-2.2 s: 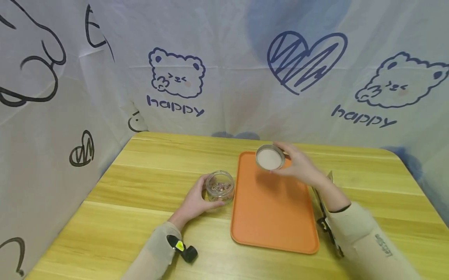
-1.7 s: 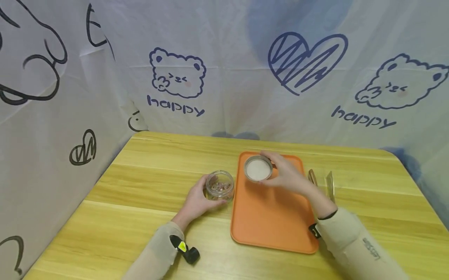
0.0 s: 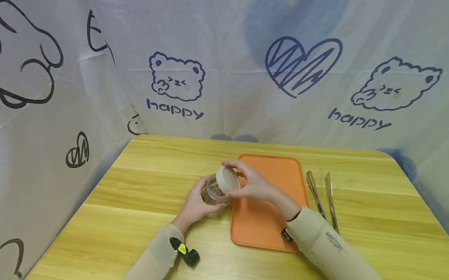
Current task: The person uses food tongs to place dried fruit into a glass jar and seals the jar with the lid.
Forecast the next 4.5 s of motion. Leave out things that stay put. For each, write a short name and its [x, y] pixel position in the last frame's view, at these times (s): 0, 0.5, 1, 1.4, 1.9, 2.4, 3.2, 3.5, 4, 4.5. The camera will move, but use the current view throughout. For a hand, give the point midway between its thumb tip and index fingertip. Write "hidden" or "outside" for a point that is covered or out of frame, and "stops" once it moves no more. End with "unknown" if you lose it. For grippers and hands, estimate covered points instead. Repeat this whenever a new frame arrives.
white jar lid: [227, 180] [224, 188] [224, 189] [225, 192] [222, 189] [222, 188] [225, 191] [223, 189] stops
right hand: [223, 177] [218, 184] [216, 187] [217, 189] [215, 186] [219, 185] [220, 188] [218, 185] stops

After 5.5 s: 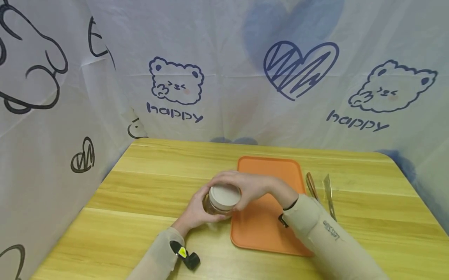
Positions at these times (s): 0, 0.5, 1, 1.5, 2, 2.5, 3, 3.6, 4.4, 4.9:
glass jar with dried fruit: [215, 203] [215, 203] [212, 200] stops
white jar lid: [225, 196] [225, 196] [221, 192] [217, 187] [220, 190] [221, 191] [217, 186] [219, 188] [215, 184] [216, 185]
left hand: [222, 196] [222, 197] [219, 192] [216, 188] [218, 191] [219, 192] [215, 187] stops
right hand: [219, 194] [220, 195] [216, 189] [213, 184] [221, 186] [219, 187] [215, 183] stops

